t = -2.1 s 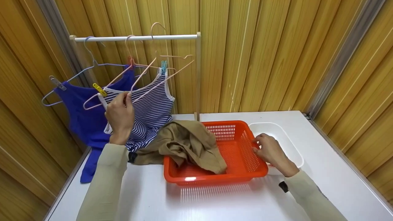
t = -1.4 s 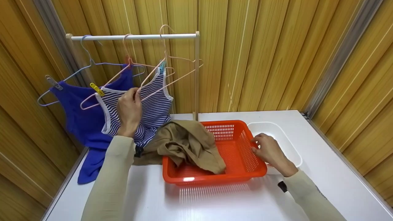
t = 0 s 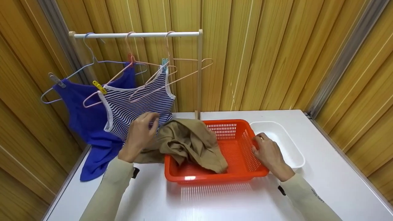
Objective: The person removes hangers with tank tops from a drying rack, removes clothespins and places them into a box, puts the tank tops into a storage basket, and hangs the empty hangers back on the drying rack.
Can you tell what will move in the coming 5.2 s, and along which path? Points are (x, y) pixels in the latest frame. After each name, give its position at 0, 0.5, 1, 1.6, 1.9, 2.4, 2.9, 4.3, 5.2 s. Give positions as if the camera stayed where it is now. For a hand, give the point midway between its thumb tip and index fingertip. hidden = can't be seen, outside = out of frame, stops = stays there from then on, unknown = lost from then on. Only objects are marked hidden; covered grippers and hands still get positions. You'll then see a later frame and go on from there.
left hand: (162, 120) (174, 145) (176, 148) (178, 144) (167, 140) (160, 142) (167, 131) (165, 136) (160, 141)

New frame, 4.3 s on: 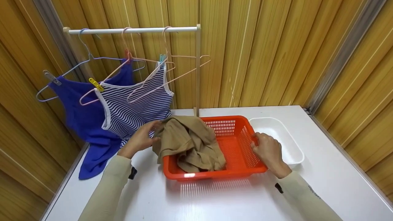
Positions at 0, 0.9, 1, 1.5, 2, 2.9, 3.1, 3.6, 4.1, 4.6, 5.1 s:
khaki tank top: (188, 143) (188, 143) (187, 143) (188, 142) (189, 141) (199, 148) stops
left hand: (163, 133) (159, 138) (159, 135) (171, 121) (172, 116) (201, 138) (196, 137) (175, 130) (173, 136) (155, 127) (116, 105)

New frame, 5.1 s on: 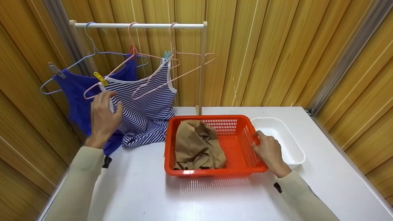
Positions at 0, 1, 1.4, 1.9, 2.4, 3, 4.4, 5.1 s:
pink wire hanger: (134, 64) (138, 66) (139, 65) (135, 64) (127, 54) (124, 60) (134, 96) (137, 112)
navy and white striped tank top: (142, 106) (146, 107) (146, 107) (144, 106) (141, 102) (139, 107) (144, 126) (145, 134)
light blue clothespin: (168, 56) (168, 56) (168, 56) (166, 54) (161, 41) (160, 46) (167, 81) (169, 97)
yellow clothespin: (101, 79) (101, 79) (101, 79) (106, 81) (98, 79) (95, 87) (105, 119) (107, 134)
left hand: (121, 100) (117, 92) (117, 93) (111, 93) (102, 90) (99, 98) (107, 131) (108, 145)

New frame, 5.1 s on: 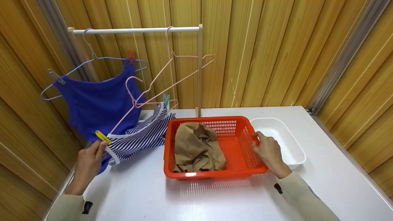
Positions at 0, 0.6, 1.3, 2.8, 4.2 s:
pink wire hanger: (135, 115) (134, 122) (147, 111) (177, 58) (212, 81)
navy and white striped tank top: (143, 138) (142, 139) (148, 135) (172, 103) (194, 122)
light blue clothespin: (166, 100) (167, 105) (182, 95) (222, 42) (255, 68)
yellow clothespin: (103, 138) (102, 146) (111, 136) (131, 82) (167, 100)
left hand: (108, 149) (107, 158) (116, 149) (138, 95) (170, 113)

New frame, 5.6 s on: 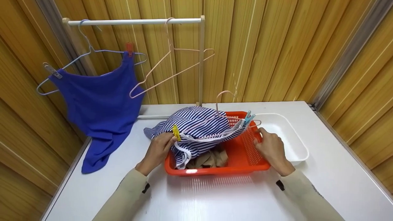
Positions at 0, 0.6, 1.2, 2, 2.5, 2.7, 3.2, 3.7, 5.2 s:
navy and white striped tank top: (195, 130) (195, 130) (196, 131) (196, 131) (196, 130) (196, 130) (197, 131) (196, 130) (202, 122)
light blue clothespin: (248, 118) (248, 118) (249, 119) (250, 122) (274, 125) (280, 136) (275, 144) stops
right hand: (259, 138) (260, 121) (255, 118) (258, 120) (279, 125) (283, 135) (281, 136) (248, 136) (178, 134)

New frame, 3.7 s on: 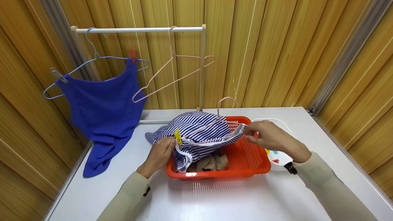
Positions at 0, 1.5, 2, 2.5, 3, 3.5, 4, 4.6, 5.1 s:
pink wire hanger: (218, 130) (218, 129) (218, 129) (218, 109) (217, 129) stops
navy and white striped tank top: (197, 134) (203, 127) (207, 125) (189, 137) (197, 134) stops
yellow clothespin: (178, 137) (177, 136) (182, 135) (196, 123) (244, 113) (277, 124) (279, 140) (270, 151) (270, 151)
right hand: (248, 140) (179, 137) (181, 134) (195, 126) (244, 116) (277, 126) (279, 140) (260, 127) (246, 127)

